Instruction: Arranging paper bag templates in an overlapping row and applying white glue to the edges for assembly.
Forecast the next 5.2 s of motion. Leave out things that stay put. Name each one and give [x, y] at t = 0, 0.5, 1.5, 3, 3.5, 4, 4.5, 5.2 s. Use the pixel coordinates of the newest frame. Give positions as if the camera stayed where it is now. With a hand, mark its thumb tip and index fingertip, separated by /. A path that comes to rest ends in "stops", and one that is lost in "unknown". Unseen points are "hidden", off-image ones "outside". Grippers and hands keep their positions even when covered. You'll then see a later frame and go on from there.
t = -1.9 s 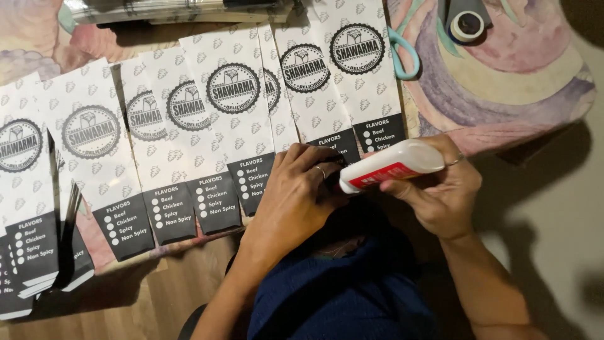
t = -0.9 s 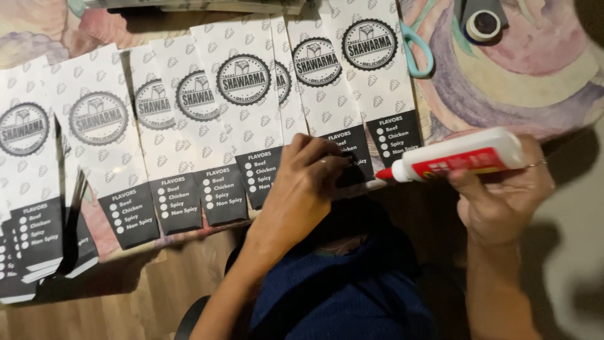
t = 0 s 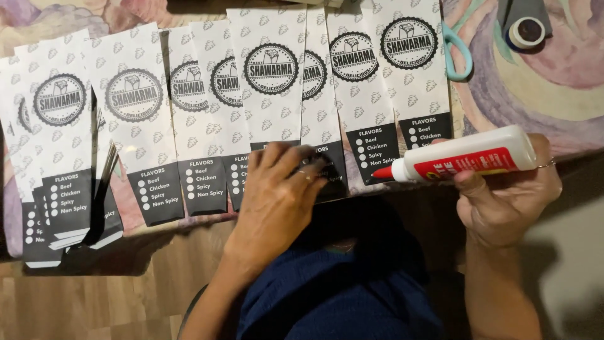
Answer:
white glue bottle with red cap: [461, 158] [458, 157] [485, 167] [508, 168] [504, 164] [514, 146] [486, 140] [418, 160]
shawarma paper bag: [320, 102] [321, 99] [335, 103] [333, 106] [333, 106] [333, 106] [329, 101] [324, 98]
left hand: [323, 178]/[320, 159] [343, 169]/[343, 144] [371, 152]/[379, 116] unknown
right hand: [463, 172]/[498, 151] [461, 175]/[495, 152] [489, 160]/[479, 90] [521, 158]/[506, 107] [516, 153]/[505, 109] [524, 152]/[525, 129] [495, 148]/[510, 123] [415, 171]/[443, 146]

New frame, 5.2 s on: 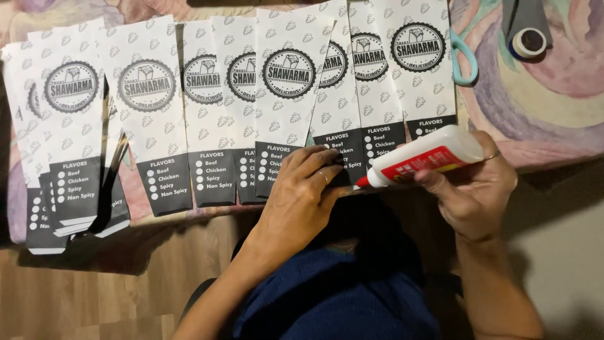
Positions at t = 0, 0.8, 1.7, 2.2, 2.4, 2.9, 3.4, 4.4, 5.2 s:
white glue bottle with red cap: [423, 160] [433, 163] [456, 157] [430, 152] [402, 158] [353, 168] [392, 168] [356, 171] [334, 173]
left hand: [349, 188]/[342, 167] [342, 181]/[342, 170] [280, 182]/[285, 164] [302, 174]/[299, 160] [297, 185]/[295, 175] [296, 207]/[295, 173] [298, 188]/[295, 177] [250, 198]/[246, 187] [251, 197]/[245, 188]
right hand: [419, 169]/[447, 147] [427, 173]/[459, 153] [458, 167]/[480, 159] [433, 164]/[459, 143] [406, 168]/[441, 131] [349, 180]/[375, 153] [387, 181]/[418, 159] [353, 181]/[387, 151] [325, 184]/[351, 158]

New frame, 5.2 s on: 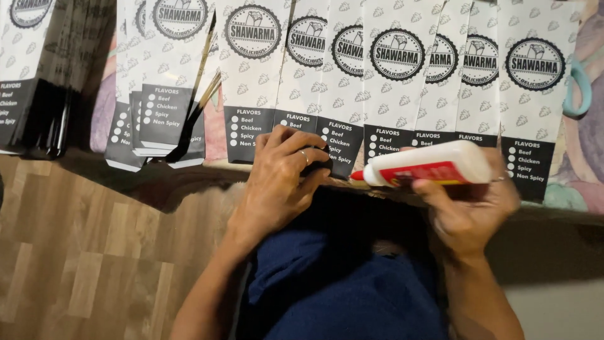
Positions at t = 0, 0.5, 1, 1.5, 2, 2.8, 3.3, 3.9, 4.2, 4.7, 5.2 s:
white glue bottle with red cap: [427, 168] [378, 163] [455, 167] [406, 154] [324, 143] [341, 149] [338, 140] [285, 140] [327, 138] [306, 140] [310, 145]
left hand: [329, 171]/[327, 160] [301, 161]/[326, 155] [316, 161]/[337, 155] [287, 158]/[285, 150] [281, 175]/[283, 148] [265, 153]/[281, 149] [238, 147]/[235, 140] [236, 167]/[234, 140] [236, 167]/[235, 142] [237, 156]/[234, 141] [212, 148]/[233, 140]
right hand: [416, 177]/[449, 158] [368, 178]/[400, 156] [456, 176]/[516, 158] [401, 162]/[438, 143] [318, 156]/[342, 129] [333, 161]/[362, 139] [331, 148]/[360, 125] [275, 154]/[295, 126] [319, 149]/[351, 126] [298, 151]/[321, 131] [306, 154]/[331, 132]

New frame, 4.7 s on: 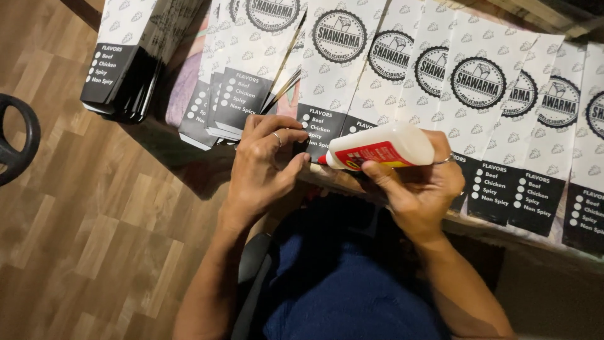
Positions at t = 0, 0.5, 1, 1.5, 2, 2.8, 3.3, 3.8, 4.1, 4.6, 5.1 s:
white glue bottle with red cap: [378, 149] [380, 154] outside outside stops
shawarma paper bag: [593, 148] [593, 148] [593, 148] [593, 148] [593, 148] [596, 150] [588, 148] outside outside stops
left hand: [305, 153]/[306, 138] [284, 140]/[306, 137] [319, 144]/[333, 139] outside [598, 255]/outside [562, 242]/[570, 236] [568, 241]/[573, 227] [594, 242]/outside [542, 230]/[558, 223] [531, 228]/[540, 225] [534, 221]/[525, 225]
right hand: [369, 159]/[396, 143] [375, 162]/[404, 146] outside outside [601, 261]/outside outside outside outside outside/[601, 230] [557, 246]/[572, 236] [568, 230]/[571, 235]

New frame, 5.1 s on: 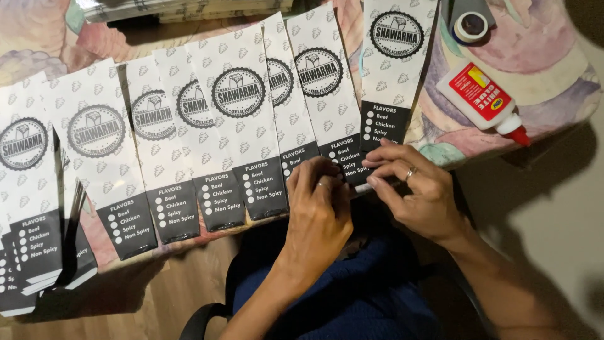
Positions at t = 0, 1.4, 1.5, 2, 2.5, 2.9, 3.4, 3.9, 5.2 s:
left hand: [343, 180]/[339, 188] [335, 187]/[342, 176] [329, 195]/[338, 184] [299, 209]/[295, 196] [297, 200]/[294, 204] [298, 199]/[289, 199] [310, 194]/[293, 195] [257, 226]/[251, 215] [253, 213]/[246, 202]
right hand: [365, 174]/[369, 176] [361, 173]/[350, 170] [366, 168]/[354, 167] [322, 203]/[312, 190] [316, 194]/[319, 195] [305, 191]/[308, 181] [313, 188]/[306, 181] [316, 190]/[297, 183] [277, 199]/[271, 194]

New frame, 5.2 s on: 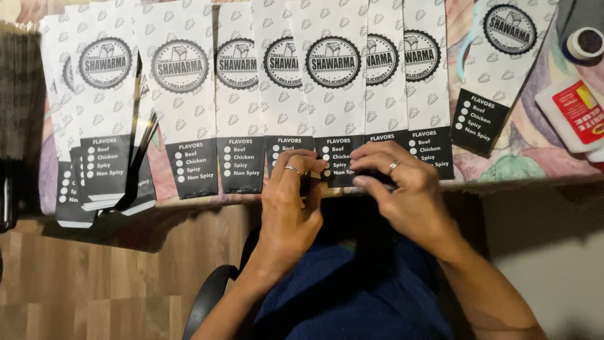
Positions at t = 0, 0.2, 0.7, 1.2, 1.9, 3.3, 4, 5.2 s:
left hand: [321, 184]/[322, 171] [326, 180]/[323, 171] [290, 197]/[282, 185] [282, 193]/[280, 191] [280, 182]/[272, 177] [228, 197]/[224, 194] [226, 185]/[216, 182] [180, 204]/[172, 196]
right hand: [351, 176]/[349, 169] [352, 177]/[347, 167] [331, 185]/[318, 174] [301, 192]/[300, 189] [297, 180]/[294, 169] [245, 199]/[246, 192] [245, 185]/[242, 174] [194, 204]/[191, 193]

